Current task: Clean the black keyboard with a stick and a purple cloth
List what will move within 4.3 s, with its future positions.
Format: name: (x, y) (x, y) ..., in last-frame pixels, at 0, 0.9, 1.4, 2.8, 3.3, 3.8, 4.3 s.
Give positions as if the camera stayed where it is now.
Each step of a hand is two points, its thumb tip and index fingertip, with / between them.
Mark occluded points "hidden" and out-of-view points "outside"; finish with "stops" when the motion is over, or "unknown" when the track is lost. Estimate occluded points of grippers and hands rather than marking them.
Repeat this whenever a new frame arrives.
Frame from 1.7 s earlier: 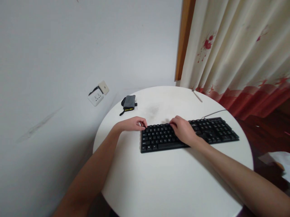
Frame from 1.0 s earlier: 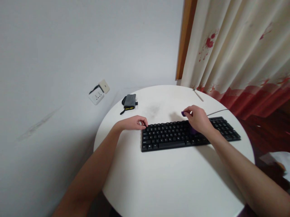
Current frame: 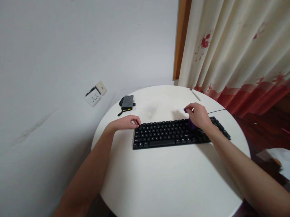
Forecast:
purple cloth: (191, 122) (187, 120) (183, 132) (184, 117) (179, 118) (159, 121) (184, 118)
right hand: (186, 110)/(184, 111) (187, 107)/(183, 107) (162, 132)/(159, 134) (186, 113)/(185, 115) (180, 115)/(179, 116) (162, 120)/(160, 122) (186, 115)/(184, 117)

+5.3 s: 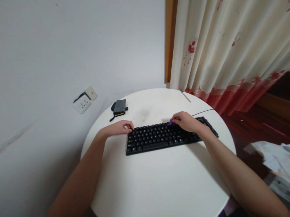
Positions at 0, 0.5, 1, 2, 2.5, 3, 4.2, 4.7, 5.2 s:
purple cloth: (171, 122) (181, 120) (170, 123) (179, 118) (182, 143) (191, 119) (196, 149) (195, 166) (169, 190)
right hand: (173, 121)/(172, 123) (182, 117)/(181, 120) (172, 121)/(170, 123) (178, 111)/(175, 113) (169, 134)/(167, 136) (188, 110)/(185, 110) (190, 134)/(187, 136) (188, 146)/(186, 148) (158, 164)/(153, 169)

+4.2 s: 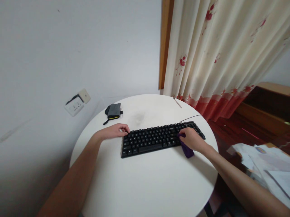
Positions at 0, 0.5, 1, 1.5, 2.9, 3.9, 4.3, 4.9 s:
purple cloth: (187, 149) (186, 165) (163, 186) (172, 154) (175, 122) (178, 124) (182, 121) (189, 133)
right hand: (181, 137)/(178, 138) (179, 147)/(178, 149) (153, 164)/(148, 168) (174, 153)/(169, 154) (179, 122)/(175, 123) (182, 124)/(178, 124) (186, 121)/(181, 120) (187, 138)/(180, 135)

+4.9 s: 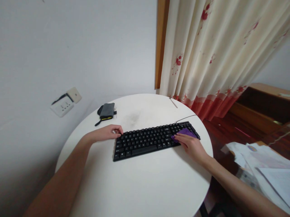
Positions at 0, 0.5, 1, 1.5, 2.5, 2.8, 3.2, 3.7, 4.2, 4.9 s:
purple cloth: (184, 134) (187, 135) (176, 139) (188, 130) (190, 143) (200, 130) (189, 129) (194, 123) (186, 127) (194, 125)
right hand: (182, 139)/(175, 136) (187, 135)/(182, 132) (179, 136)/(174, 137) (190, 126)/(187, 125) (191, 149)/(183, 145) (201, 124)/(198, 121) (190, 136)/(181, 133) (193, 118)/(188, 117) (192, 125)/(185, 126) (196, 126)/(191, 125)

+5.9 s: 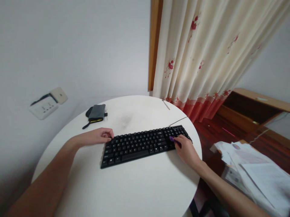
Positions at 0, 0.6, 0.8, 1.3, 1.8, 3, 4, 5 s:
purple cloth: (173, 139) (179, 146) (181, 148) (194, 145) (160, 160) (193, 135) (179, 139) (185, 146)
right hand: (178, 139)/(173, 140) (184, 148)/(176, 144) (187, 152)/(178, 149) (196, 146)/(191, 143) (167, 164)/(159, 161) (196, 135)/(191, 133) (177, 131)/(173, 130) (179, 135)/(178, 136)

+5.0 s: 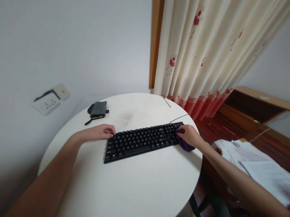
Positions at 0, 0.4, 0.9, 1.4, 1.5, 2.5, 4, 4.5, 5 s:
purple cloth: (185, 143) (178, 134) (185, 151) (186, 154) (187, 154) (175, 125) hidden (193, 151) (164, 143)
right hand: (179, 132)/(178, 133) (174, 124)/(174, 124) (185, 142)/(182, 142) (185, 142)/(185, 144) (186, 141)/(187, 144) (178, 125)/(174, 126) (176, 132)/(169, 132) (190, 140)/(185, 141) (169, 143)/(162, 141)

